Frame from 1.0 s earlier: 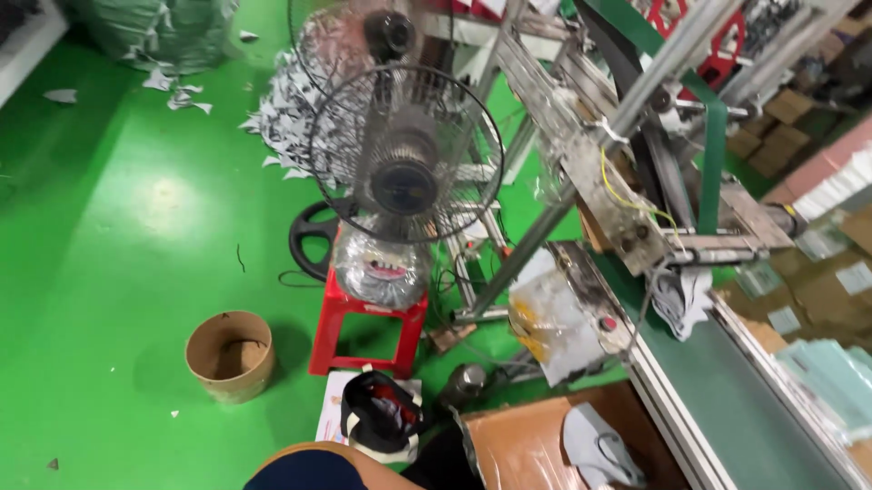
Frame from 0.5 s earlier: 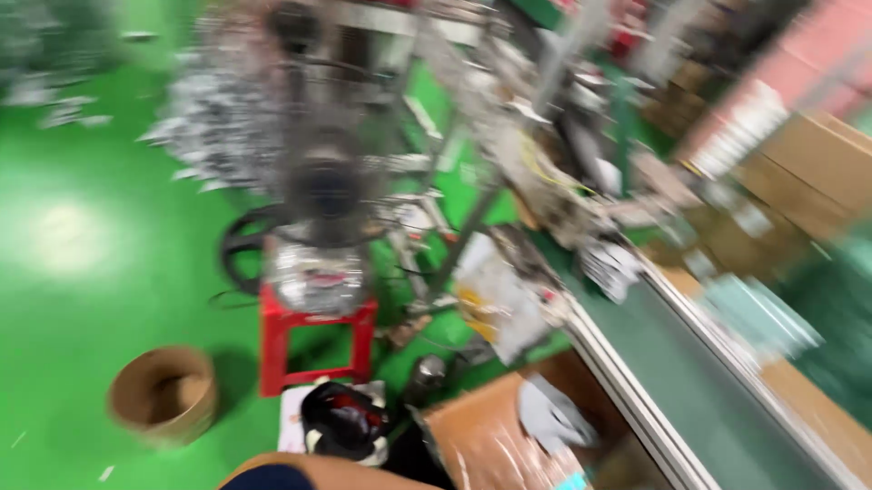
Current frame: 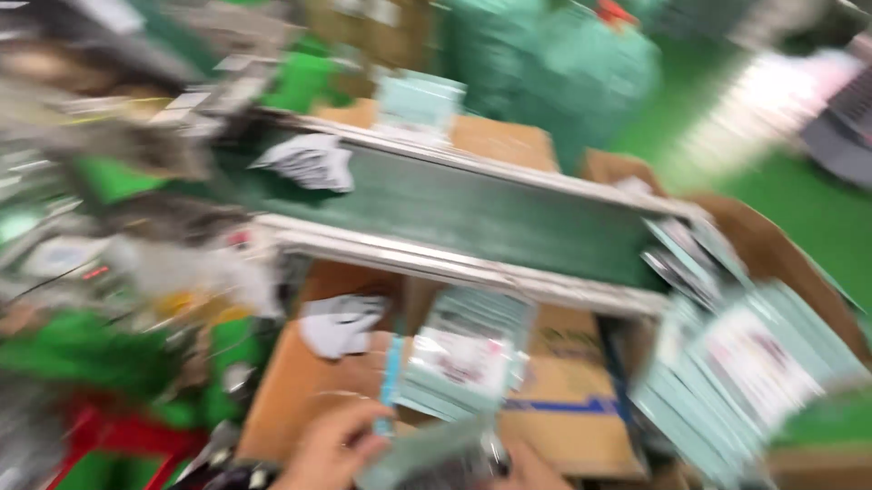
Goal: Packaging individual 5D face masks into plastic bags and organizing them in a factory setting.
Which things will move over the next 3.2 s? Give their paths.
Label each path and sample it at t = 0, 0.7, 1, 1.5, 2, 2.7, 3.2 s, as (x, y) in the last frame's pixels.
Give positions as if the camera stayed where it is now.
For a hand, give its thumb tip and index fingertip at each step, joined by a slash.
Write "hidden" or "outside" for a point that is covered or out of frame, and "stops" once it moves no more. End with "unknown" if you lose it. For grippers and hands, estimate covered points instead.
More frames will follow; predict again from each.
stack of grey face masks: (308, 161) (351, 153) (348, 158) (482, 281) (392, 385) (359, 390) (393, 405)
empty teal plastic mask bag: (431, 457) (474, 342) (467, 360) (486, 336) stops
left hand: (382, 447)/(386, 427) (366, 215)/(375, 165) (363, 196)/(394, 179) (473, 316)/(472, 247) (377, 407)/(375, 338) (368, 415)/(358, 368) (374, 428)/(383, 394)

